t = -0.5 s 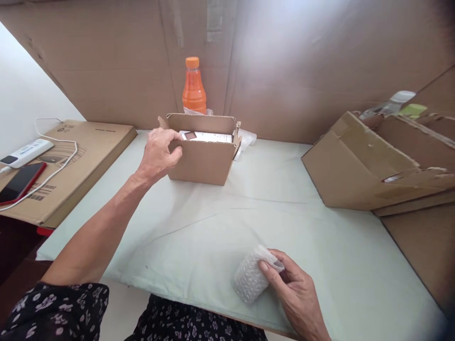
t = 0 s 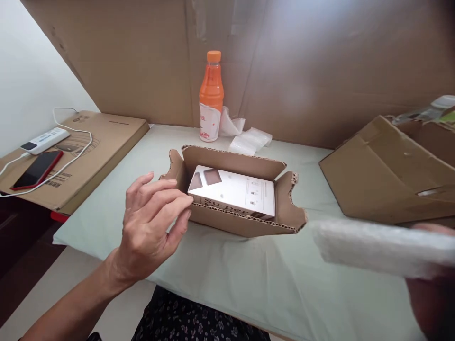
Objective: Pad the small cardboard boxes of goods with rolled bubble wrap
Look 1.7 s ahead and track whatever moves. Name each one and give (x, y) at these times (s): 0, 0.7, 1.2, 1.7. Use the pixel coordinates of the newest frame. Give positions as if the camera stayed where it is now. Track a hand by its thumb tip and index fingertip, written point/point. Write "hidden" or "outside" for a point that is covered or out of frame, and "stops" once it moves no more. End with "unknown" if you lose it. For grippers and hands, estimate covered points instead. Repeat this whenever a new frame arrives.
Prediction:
rolled bubble wrap: (234, 231) (183, 160) (183, 177) (186, 175)
left hand: (184, 207)/(194, 202) (184, 211)/(188, 195) (184, 211)/(188, 193) (169, 212)/(162, 184)

